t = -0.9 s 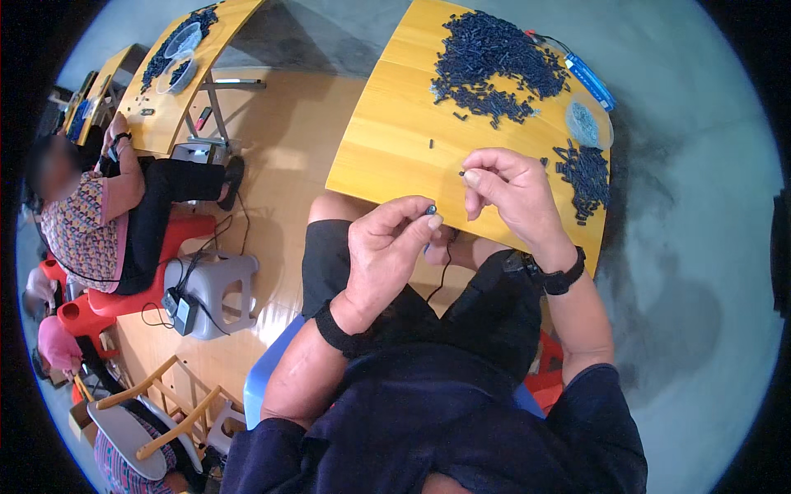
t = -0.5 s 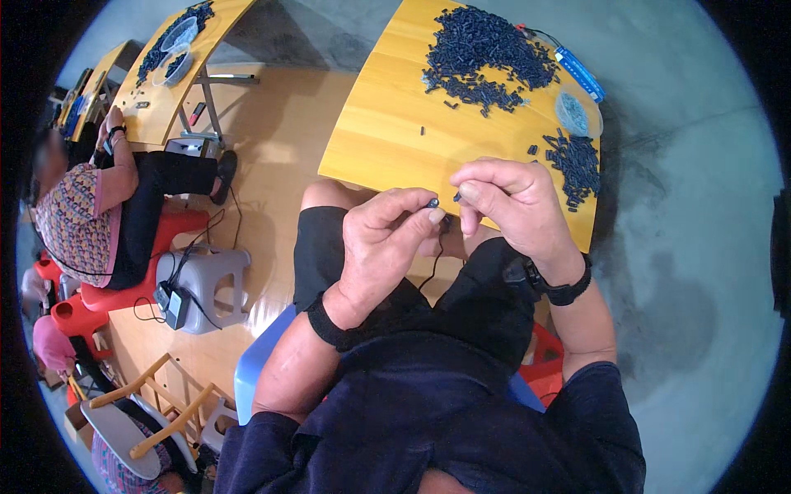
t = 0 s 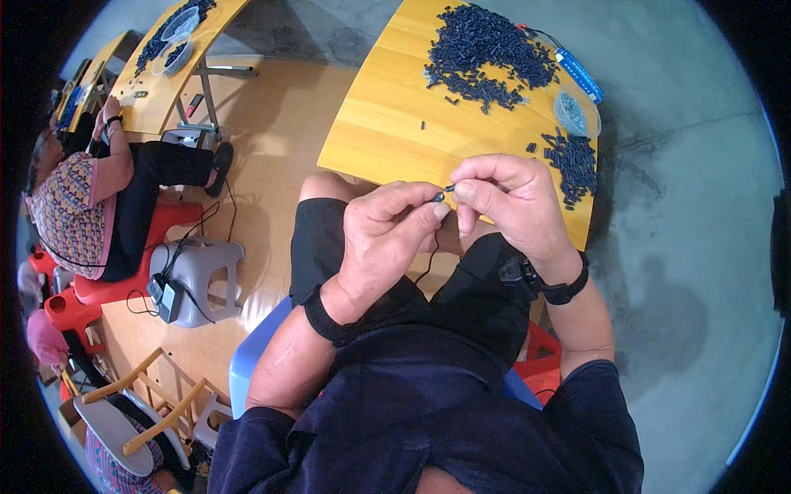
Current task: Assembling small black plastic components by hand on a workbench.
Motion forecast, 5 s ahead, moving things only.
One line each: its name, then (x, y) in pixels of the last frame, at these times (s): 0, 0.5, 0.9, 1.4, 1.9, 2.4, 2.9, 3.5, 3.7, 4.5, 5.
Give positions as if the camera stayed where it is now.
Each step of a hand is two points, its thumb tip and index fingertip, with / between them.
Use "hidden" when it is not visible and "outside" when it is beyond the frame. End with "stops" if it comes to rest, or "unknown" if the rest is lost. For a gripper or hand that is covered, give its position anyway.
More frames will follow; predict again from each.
small black plastic housing: (439, 196) (444, 198) (444, 200) (443, 196) (444, 192) (449, 189) (454, 191) (458, 196) (459, 201) (459, 200) hidden
left hand: (438, 211)/(440, 195) (441, 214)/(445, 195) (440, 214)/(445, 196) (442, 207)/(447, 195) (445, 203)/(445, 191) (449, 202)/(447, 190) (453, 202)/(452, 182) (455, 209)/(460, 185) (462, 217)/(465, 195) (457, 213)/(458, 197) (488, 241)/(496, 227)
right hand: (464, 184)/(453, 183) (468, 189)/(456, 186) (467, 193)/(452, 189) (460, 196)/(449, 196) (457, 178)/(449, 184) (460, 178)/(454, 187) (465, 179)/(446, 206) (473, 178)/(452, 213) (475, 182)/(449, 217) (479, 187)/(437, 220) (491, 220)/(459, 240)

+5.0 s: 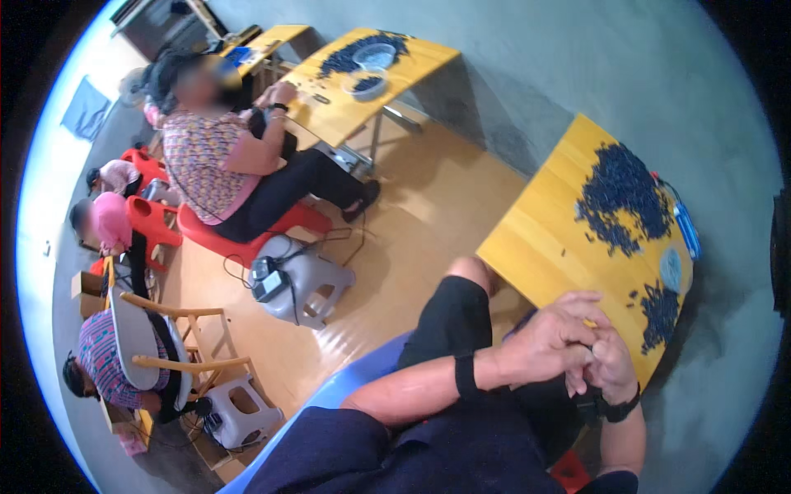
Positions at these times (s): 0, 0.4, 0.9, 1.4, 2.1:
left hand: (588, 356)/(597, 348) (590, 355)/(598, 350) (582, 346)/(593, 339) (566, 331)/(572, 311) (542, 322)/(539, 312)
right hand: (594, 343)/(565, 350) (590, 335)/(564, 331) (590, 329)/(576, 355) (593, 306)/(585, 320) (631, 298)/(637, 298)

